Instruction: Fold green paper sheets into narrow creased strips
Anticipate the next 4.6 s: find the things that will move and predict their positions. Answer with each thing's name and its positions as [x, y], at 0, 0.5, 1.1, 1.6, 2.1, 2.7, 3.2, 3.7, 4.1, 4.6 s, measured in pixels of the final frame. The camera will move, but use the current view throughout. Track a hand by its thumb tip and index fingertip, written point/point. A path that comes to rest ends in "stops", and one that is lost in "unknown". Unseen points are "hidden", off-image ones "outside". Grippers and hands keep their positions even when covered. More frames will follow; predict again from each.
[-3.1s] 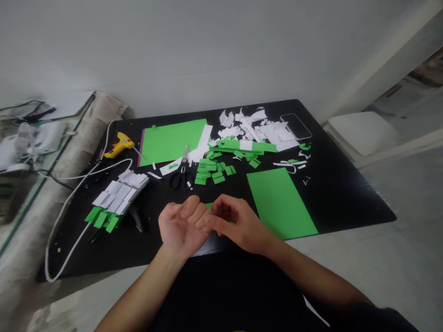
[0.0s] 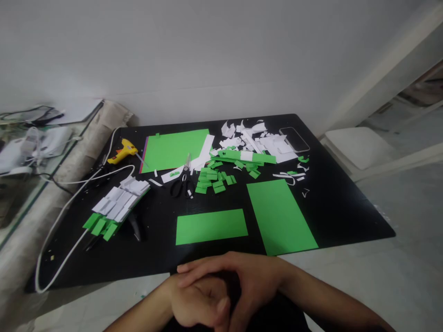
creased green paper: [211, 227] [211, 227] [211, 227] [211, 227] [211, 225] [209, 225] [208, 229] [210, 229] [216, 228] [220, 227]
left hand: [228, 309]/outside [217, 287]/[211, 328] [219, 269]/[210, 283] [207, 247]/[209, 261] [223, 234]/[232, 217] [184, 232]/[187, 220] [193, 231]/[198, 217] [194, 231]/[195, 218] [194, 230]/[195, 219] [208, 234]/[212, 219]
right hand: outside/[180, 285] outside/[184, 269] [223, 295]/[208, 242] [239, 228]/[270, 236] [236, 229]/[224, 218] [234, 227]/[223, 219] [210, 220]/[209, 223] [220, 213]/[224, 221] [245, 210]/[252, 223] [241, 218]/[237, 216]

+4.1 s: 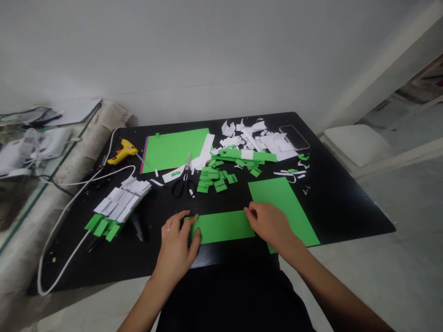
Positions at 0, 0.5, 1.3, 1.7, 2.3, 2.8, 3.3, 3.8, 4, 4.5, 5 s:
creased green paper: [219, 227] [223, 226] [224, 229] [221, 230] [220, 224] [221, 217] [220, 211] [225, 221] [221, 238] [201, 235] [200, 229]
left hand: [196, 229]/[197, 218] [211, 233]/[214, 218] [208, 243]/[211, 225] [204, 249]/[206, 223] [193, 214]/[186, 211] [189, 211]/[174, 205] [195, 223]/[192, 213] [196, 227]/[199, 227] [208, 234]/[211, 235] [170, 216]/[169, 223] [187, 221]/[187, 208]
right hand: [247, 208]/[254, 221] [243, 217]/[239, 214] [240, 239]/[235, 222] [238, 224]/[236, 221] [249, 207]/[242, 196] [251, 205]/[252, 190] [246, 217]/[245, 203] [243, 219]/[242, 212] [222, 240]/[217, 234] [239, 223]/[240, 231] [218, 234]/[209, 224]

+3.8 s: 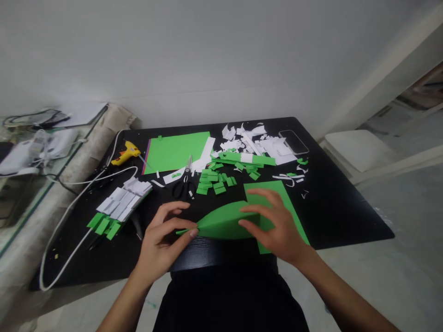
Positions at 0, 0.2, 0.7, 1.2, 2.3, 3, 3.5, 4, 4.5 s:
creased green paper: [221, 222] [217, 237] [199, 236] [198, 229] [199, 230] [204, 229] [200, 231] [206, 229] [210, 230]
left hand: [194, 228]/[197, 228] [205, 234]/[208, 235] [169, 216]/[168, 223] [186, 221]/[186, 209] [182, 234]/[182, 217] [182, 233]/[182, 218] [181, 234]/[181, 218] [182, 232]/[181, 219] [224, 214]/[221, 219]
right hand: [240, 221]/[239, 214] [218, 240]/[214, 235] [237, 224]/[237, 232] [216, 235]/[207, 225] [215, 229]/[205, 225] [234, 227]/[223, 219] [208, 218]/[213, 224] [241, 210]/[250, 220] [233, 216]/[235, 219]

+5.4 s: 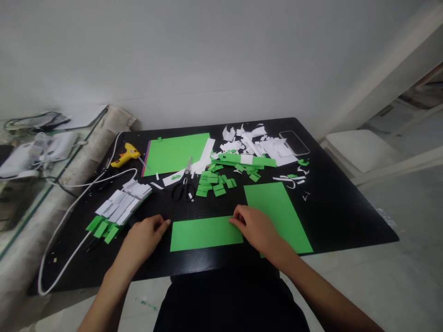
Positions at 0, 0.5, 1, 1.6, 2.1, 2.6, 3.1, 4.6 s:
creased green paper: [208, 232] [212, 232] [214, 232] [207, 249] [216, 211] [220, 210] [219, 209] [211, 258]
left hand: [168, 221]/[162, 233] [209, 256]/[213, 226] [210, 241]/[214, 224] [201, 229]/[205, 226] [180, 200]/[180, 190] [190, 211]/[183, 192] [197, 225]/[194, 212] [193, 238]/[198, 250]
right hand: [231, 219]/[235, 223] [231, 251]/[223, 230] [225, 228]/[224, 225] [229, 209]/[230, 202] [242, 195]/[236, 191] [254, 200]/[248, 193] [243, 213]/[243, 203] [222, 243]/[217, 228]

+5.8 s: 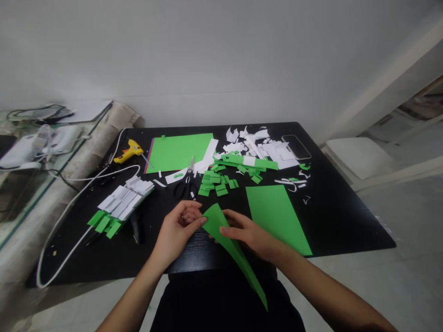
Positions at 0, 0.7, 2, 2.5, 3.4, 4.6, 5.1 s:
creased green paper: [230, 243] [226, 234] [223, 243] [224, 243] [218, 216] [216, 191] [215, 184]
left hand: [207, 218]/[202, 207] [216, 199]/[217, 201] [219, 203]/[218, 207] [217, 199]/[216, 203] [208, 186]/[204, 201] [198, 184]/[199, 195] [204, 183]/[205, 182]
right hand: [217, 231]/[212, 217] [222, 197]/[226, 196] [220, 203]/[221, 205] [220, 199]/[221, 201] [230, 184]/[232, 187] [230, 185]/[231, 190] [225, 192]/[226, 195]

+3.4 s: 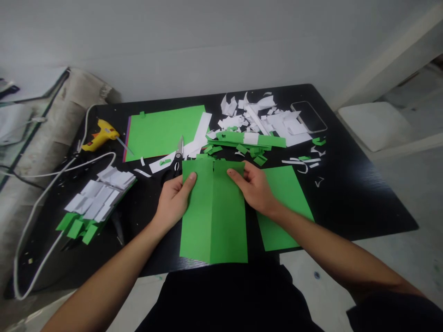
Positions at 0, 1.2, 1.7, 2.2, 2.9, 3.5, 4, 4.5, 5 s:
creased green paper: [213, 212] [210, 181] [207, 173] [181, 166] [180, 165] [201, 179] [179, 167] [175, 179] [173, 169]
green paper strip: hidden hidden hidden [232, 165] [232, 167] [225, 180] [197, 174] hidden hidden
flat green paper sheet: [284, 207] [284, 207] [284, 207] [284, 207] [284, 207] [284, 207] [284, 207] [281, 217] [253, 237]
left hand: [199, 175]/[197, 192] [186, 172]/[189, 185] [193, 172]/[195, 170] [185, 168]/[185, 163] [182, 166]/[181, 161] [200, 178]/[199, 177] [181, 166]/[165, 156] [185, 173]/[182, 163] [203, 186]/[205, 184]
right hand: [226, 171]/[230, 173] [227, 173]/[228, 177] [221, 181]/[222, 183] [226, 175]/[228, 178] [228, 173]/[229, 175] [222, 182]/[232, 196] [219, 194]/[220, 190] [253, 206]/[265, 178] [247, 203]/[246, 177]

